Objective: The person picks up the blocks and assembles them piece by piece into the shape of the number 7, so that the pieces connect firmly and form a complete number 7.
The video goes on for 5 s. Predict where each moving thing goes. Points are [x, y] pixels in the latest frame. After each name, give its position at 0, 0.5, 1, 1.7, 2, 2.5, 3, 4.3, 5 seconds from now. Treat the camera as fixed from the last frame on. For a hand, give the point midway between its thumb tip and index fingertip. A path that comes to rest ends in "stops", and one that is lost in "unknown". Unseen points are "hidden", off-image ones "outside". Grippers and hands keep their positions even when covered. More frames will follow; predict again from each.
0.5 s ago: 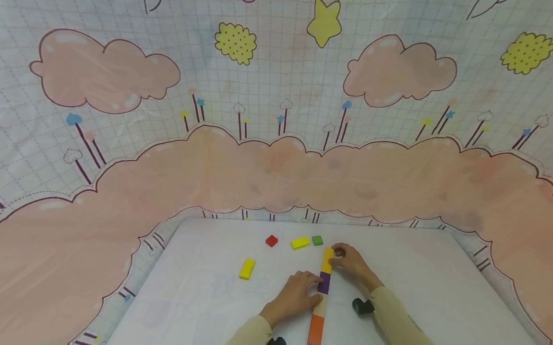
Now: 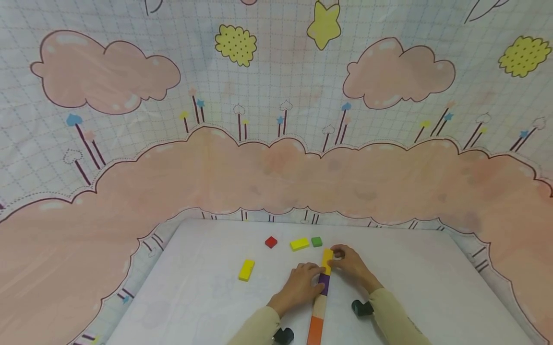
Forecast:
green square block: [316, 241] [316, 241] [316, 241] [316, 241] [316, 241] [316, 241] [316, 241] [326, 238] [329, 243]
right hand: [325, 256] [324, 256] [327, 246] [316, 235] [314, 236] [313, 240] [313, 241] [322, 239] [326, 244]

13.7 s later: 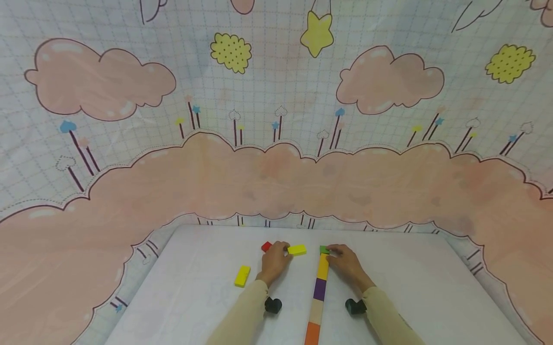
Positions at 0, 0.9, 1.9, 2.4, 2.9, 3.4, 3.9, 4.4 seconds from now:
yellow rectangular block: [296, 250] [300, 250] [309, 249] stops
left hand: [285, 251] [288, 250] [296, 249] stops

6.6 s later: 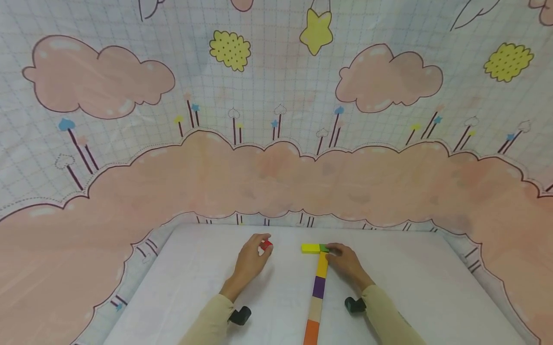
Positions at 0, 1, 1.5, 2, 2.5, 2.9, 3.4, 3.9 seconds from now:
left hand: [266, 241] [254, 241] [257, 242] [260, 244] stops

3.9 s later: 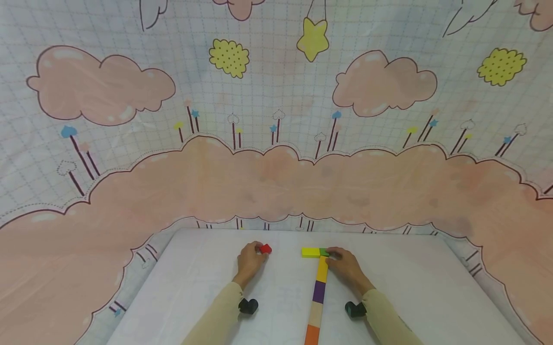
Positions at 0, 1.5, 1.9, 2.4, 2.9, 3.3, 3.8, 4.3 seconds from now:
red square block: [266, 249] [286, 251] [289, 250] [290, 250] [291, 251] [293, 252] stops
left hand: [259, 250] [280, 251] [282, 251] [284, 250] [286, 250] [288, 251] stops

